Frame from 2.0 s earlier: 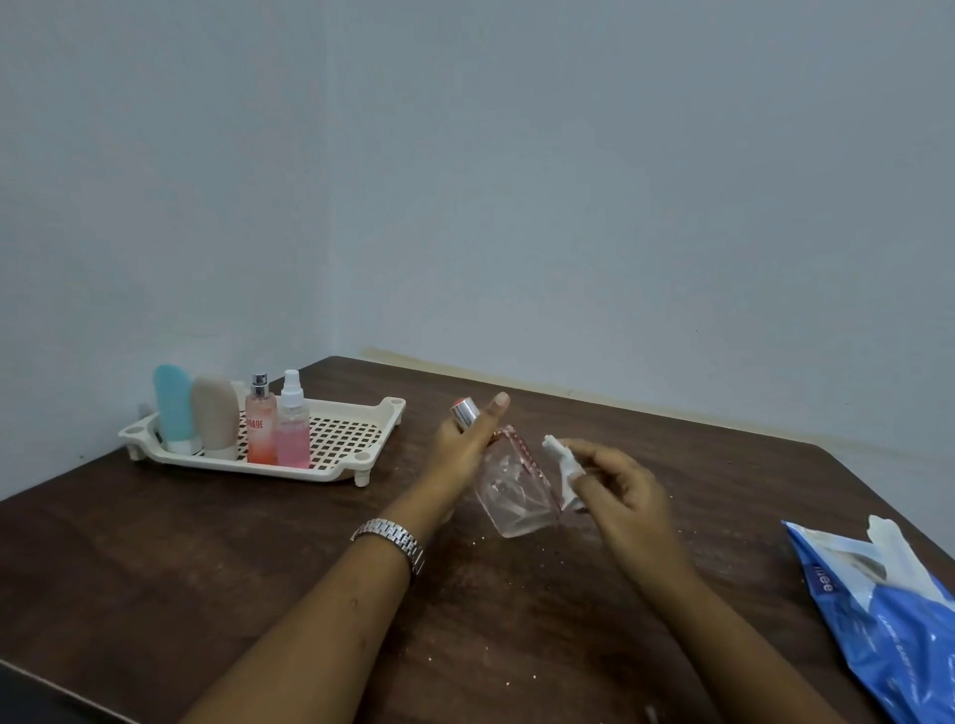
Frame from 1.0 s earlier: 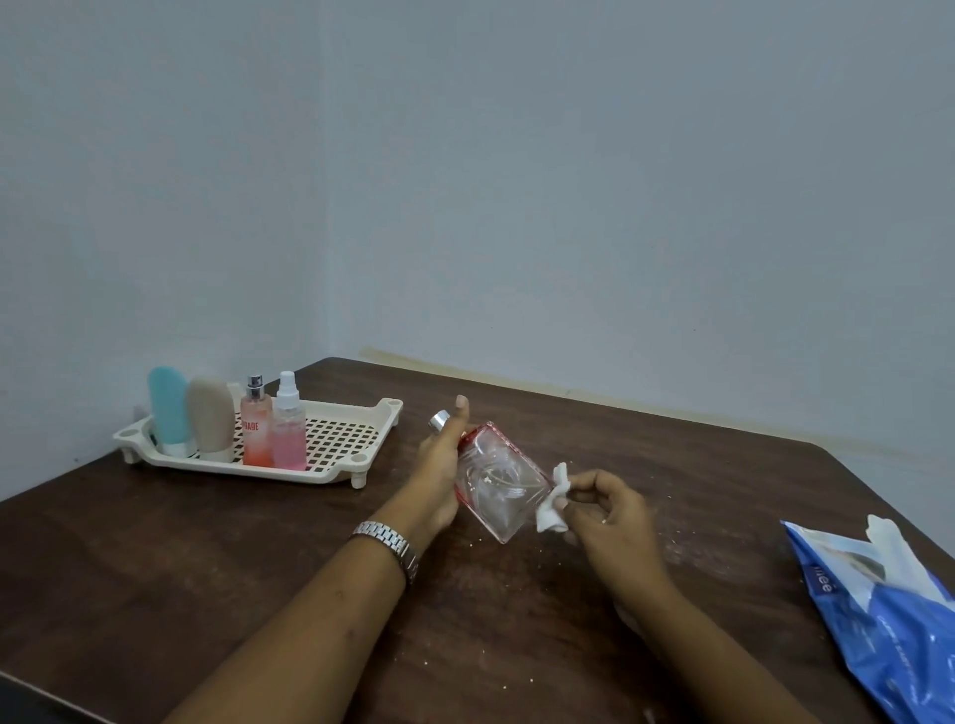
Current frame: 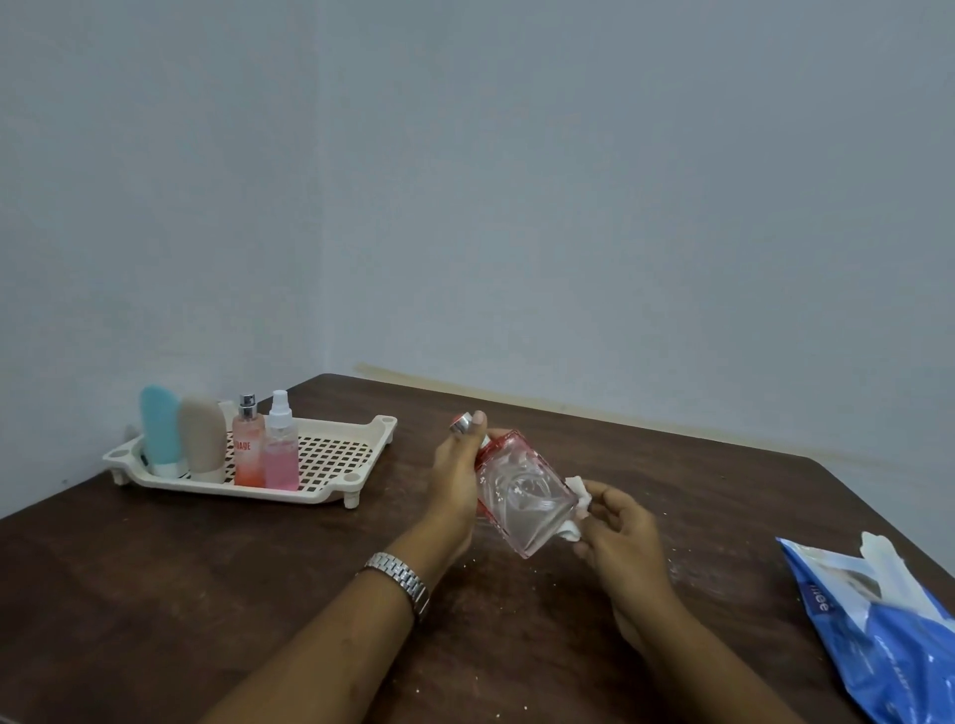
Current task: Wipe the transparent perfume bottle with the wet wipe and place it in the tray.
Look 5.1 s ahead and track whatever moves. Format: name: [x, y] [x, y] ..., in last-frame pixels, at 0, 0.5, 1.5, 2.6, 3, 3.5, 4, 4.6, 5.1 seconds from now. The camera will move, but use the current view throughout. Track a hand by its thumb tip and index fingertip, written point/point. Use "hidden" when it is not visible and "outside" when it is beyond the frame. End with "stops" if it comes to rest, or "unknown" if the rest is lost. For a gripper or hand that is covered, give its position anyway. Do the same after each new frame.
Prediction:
transparent perfume bottle with red trim: [518, 490] [539, 519] [523, 518] [521, 526] [515, 530] [513, 526] stops
white wet wipe: [575, 508] [579, 491] [554, 494] [516, 466] [492, 501] [501, 484] [495, 498] [545, 493] [537, 498]
left hand: [481, 415]/[504, 436] [554, 433]/[559, 448] [509, 427]/[526, 431] [526, 431]/[547, 420] [528, 434]/[550, 431] [514, 428]/[541, 436] [507, 424]/[540, 430] [503, 423]/[534, 433] [484, 421]/[508, 442]
right hand: [574, 504]/[569, 477] [579, 476]/[564, 446] [559, 477]/[546, 449] [541, 486]/[517, 463] [514, 524]/[481, 507] [524, 511]/[493, 482] [521, 523]/[488, 502] [553, 502]/[535, 472] [544, 508]/[528, 484]

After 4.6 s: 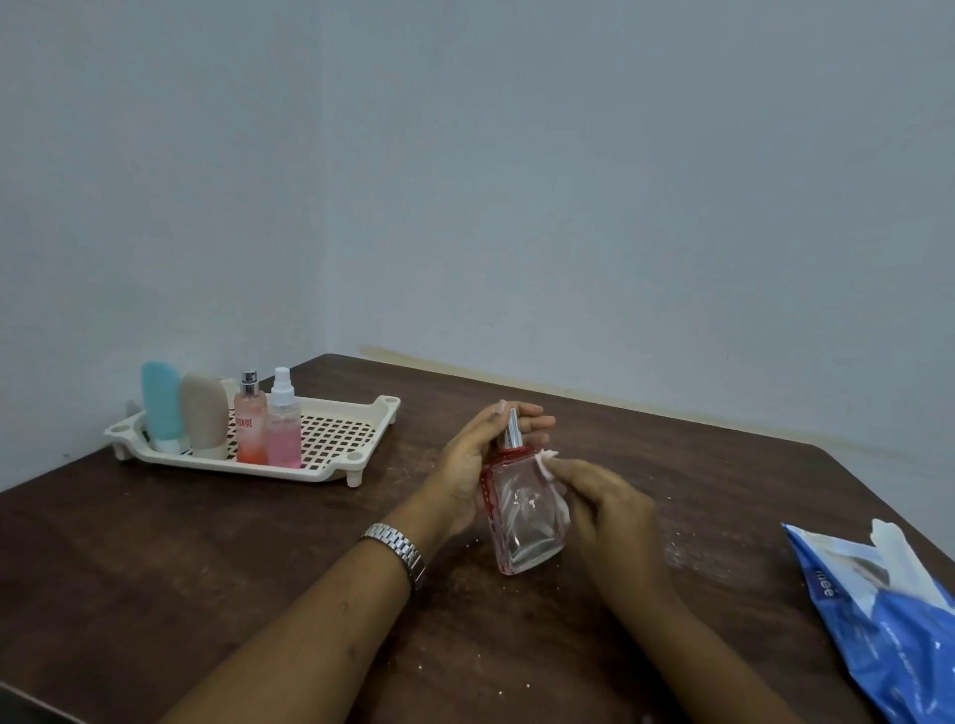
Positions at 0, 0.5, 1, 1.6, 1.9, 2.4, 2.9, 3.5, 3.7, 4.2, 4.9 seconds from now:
transparent perfume bottle with red trim: [522, 503] [517, 503] [498, 495] [497, 491] [512, 501] [516, 505] [500, 491] [518, 498] [520, 498] [525, 500] [516, 501]
white wet wipe: [551, 475] [542, 480] [528, 511] [512, 534] [564, 505] [556, 509] [471, 560] [573, 482] [569, 463] [562, 462] [501, 489]
left hand: [509, 404]/[540, 415] [490, 402]/[514, 423] [465, 403]/[489, 427] [458, 406]/[485, 428] [479, 404]/[501, 429] [484, 410]/[505, 434] [462, 415]/[483, 437] [486, 403]/[509, 424] [487, 402]/[510, 424] [500, 401]/[521, 422] [514, 405]/[532, 424]
right hand: [558, 484]/[541, 454] [550, 490]/[534, 465] [531, 516]/[517, 498] [517, 544]/[503, 533] [562, 498]/[555, 479] [556, 501]/[537, 482] [505, 551]/[458, 553] [585, 474]/[570, 463] [578, 487]/[571, 443] [564, 479]/[558, 443] [495, 503]/[492, 492]

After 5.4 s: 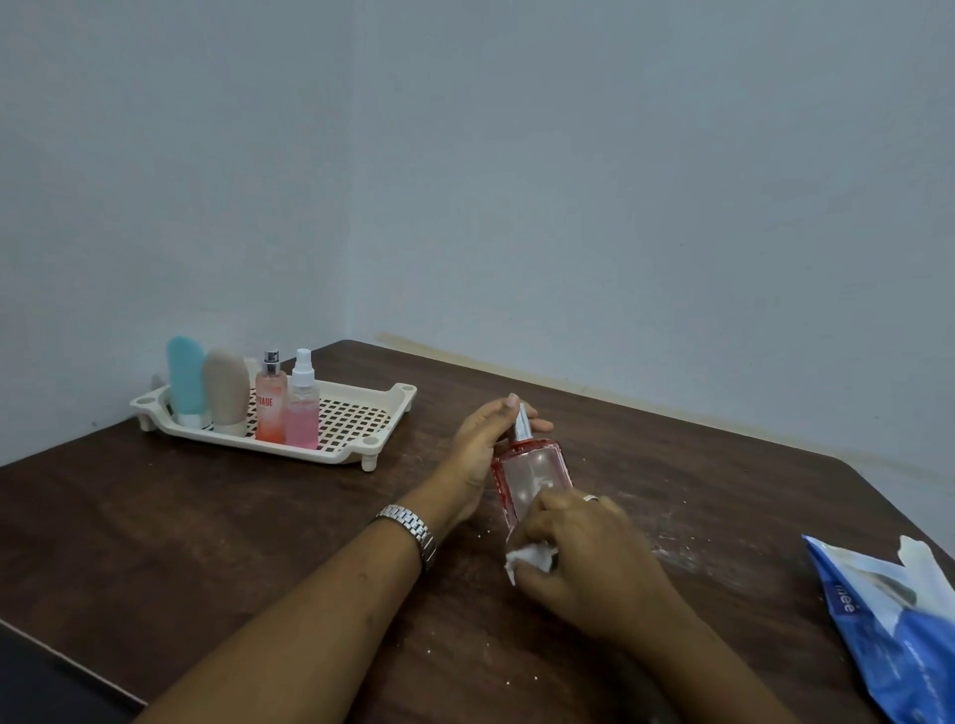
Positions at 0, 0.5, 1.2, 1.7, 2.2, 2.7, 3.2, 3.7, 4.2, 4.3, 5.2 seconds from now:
transparent perfume bottle with red trim: [534, 484] [541, 499] [528, 498] [530, 497] [527, 493] [519, 483] [517, 478] [537, 501] [521, 487] [522, 487] [508, 483]
white wet wipe: [528, 560] [584, 472] [536, 503] [545, 583] [581, 499] [525, 514] [542, 542] [534, 473] [561, 525] [560, 552] [570, 514]
left hand: [519, 397]/[536, 417] [523, 399]/[542, 420] [513, 402]/[527, 427] [512, 403]/[525, 430] [525, 394]/[525, 411] [543, 394]/[519, 411] [527, 385]/[511, 411] [565, 409]/[532, 424] [537, 394]/[509, 423] [530, 387]/[506, 423] [484, 377]/[487, 411]
right hand: [503, 556]/[503, 543] [603, 476]/[574, 463] [557, 511]/[522, 494] [534, 587]/[518, 579] [592, 484]/[563, 490] [509, 517]/[513, 510] [526, 536]/[531, 526] [546, 458]/[531, 451] [539, 525]/[530, 528] [548, 547]/[539, 545] [561, 514]/[562, 513]

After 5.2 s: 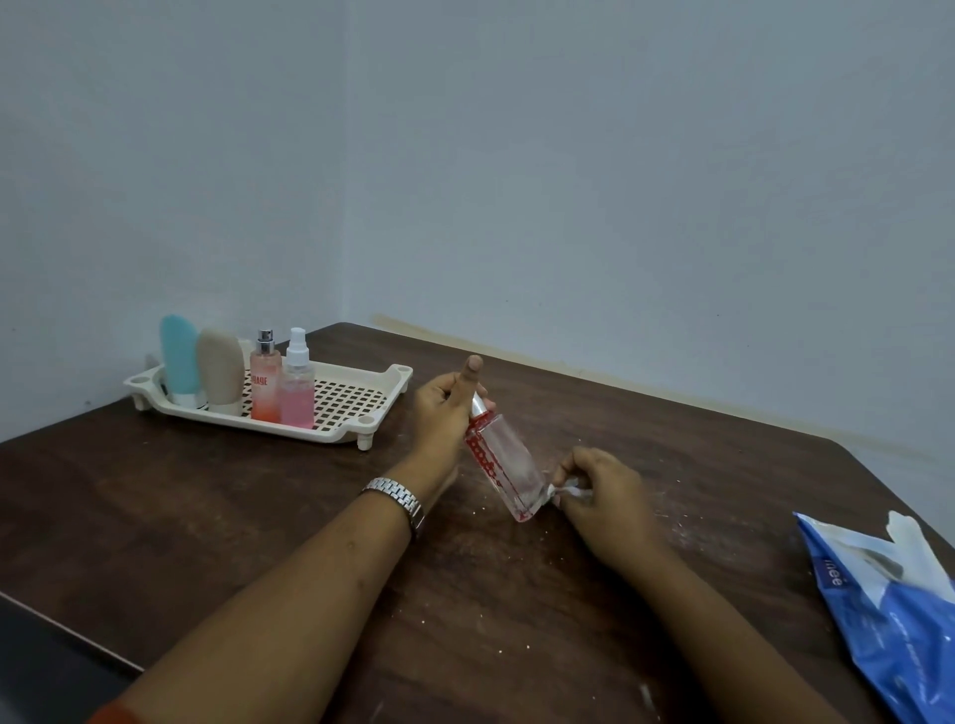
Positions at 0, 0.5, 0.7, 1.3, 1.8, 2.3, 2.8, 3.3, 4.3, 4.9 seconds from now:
transparent perfume bottle with red trim: [503, 461] [495, 459] [506, 460] [550, 490] [547, 485] [557, 495] [550, 486] [554, 497] [546, 500] [541, 493]
white wet wipe: [564, 491] [544, 508] [585, 465] [607, 413] [574, 418] [574, 427] [588, 411] [605, 420] [567, 403] [562, 437]
left hand: [480, 356]/[482, 390] [464, 360]/[470, 394] [489, 352]/[489, 386] [604, 389]/[608, 377] [536, 365]/[600, 382] [519, 370]/[553, 336] [563, 381]/[537, 333] [637, 457]/[520, 325] [621, 458]/[522, 333] [617, 454]/[539, 333]
right hand: [556, 491]/[556, 490] [541, 507]/[559, 489] [583, 462]/[592, 451] [606, 418]/[606, 387] [573, 430]/[580, 389] [551, 438]/[567, 401] [604, 390]/[574, 378] [634, 371]/[572, 379] [576, 427]/[571, 384] [574, 453]/[563, 444]

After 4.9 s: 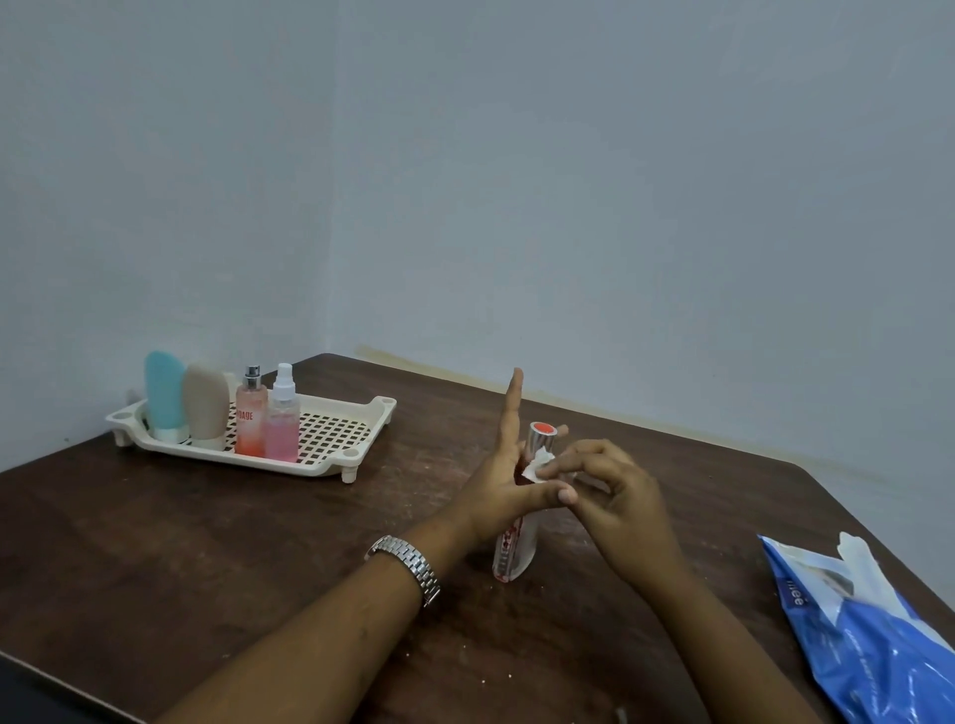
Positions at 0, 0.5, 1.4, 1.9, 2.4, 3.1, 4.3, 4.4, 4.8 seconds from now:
transparent perfume bottle with red trim: [519, 522] [522, 517] [533, 510] [534, 512] [534, 516] [533, 516] [520, 490] [518, 488] [497, 463]
white wet wipe: [539, 467] [562, 452] [570, 463] [571, 465] [585, 504] [576, 498] [548, 482] [545, 473] [484, 515]
left hand: [588, 484]/[516, 368] [575, 467]/[520, 378] [544, 425]/[549, 377] [524, 413]/[563, 427] [534, 426]/[561, 445] [537, 426]/[526, 381] [531, 391]/[581, 428] [527, 387]/[580, 429] [447, 383]/[530, 409]
right hand: [550, 482]/[539, 474] [559, 454]/[550, 423] [585, 469]/[555, 459] [591, 464]/[570, 457] [578, 511]/[583, 497] [567, 532]/[570, 493] [533, 496]/[545, 482] [528, 488]/[536, 472] [482, 529]/[469, 513]

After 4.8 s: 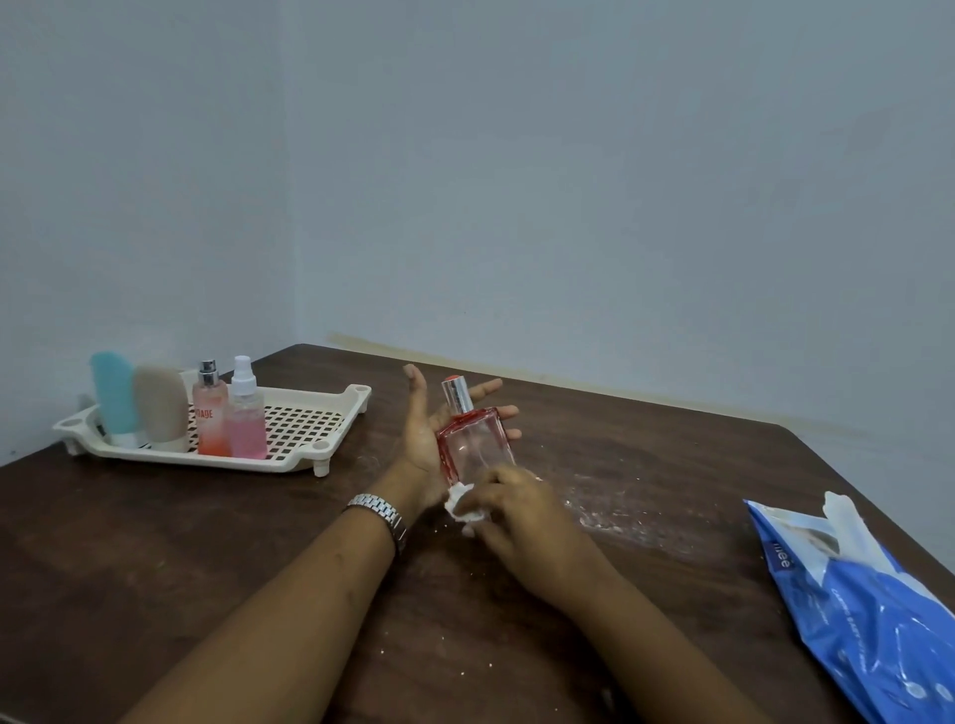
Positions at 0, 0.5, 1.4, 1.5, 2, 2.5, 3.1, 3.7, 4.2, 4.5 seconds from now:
transparent perfume bottle with red trim: [475, 446] [465, 459] [454, 457] [451, 453] [472, 448] [469, 447] [477, 444] [492, 467] [514, 481] [510, 481]
white wet wipe: [463, 502] [483, 502] [494, 496] [486, 494] [522, 484] [516, 482] [537, 467] [545, 490] [558, 452] [551, 443]
left hand: [416, 367]/[508, 388] [410, 369]/[499, 407] [425, 379]/[449, 421] [419, 379]/[444, 420] [439, 370]/[475, 411] [398, 354]/[458, 408] [405, 351]/[476, 375] [440, 361]/[521, 399] [508, 390]/[560, 404] [490, 388]/[541, 378]
right hand: [461, 516]/[447, 500] [477, 521]/[475, 510] [493, 494]/[495, 484] [486, 491]/[489, 482] [518, 485]/[522, 471] [479, 490]/[500, 455] [519, 471]/[538, 430] [527, 489]/[530, 466] [540, 462]/[543, 411] [552, 445]/[540, 390]

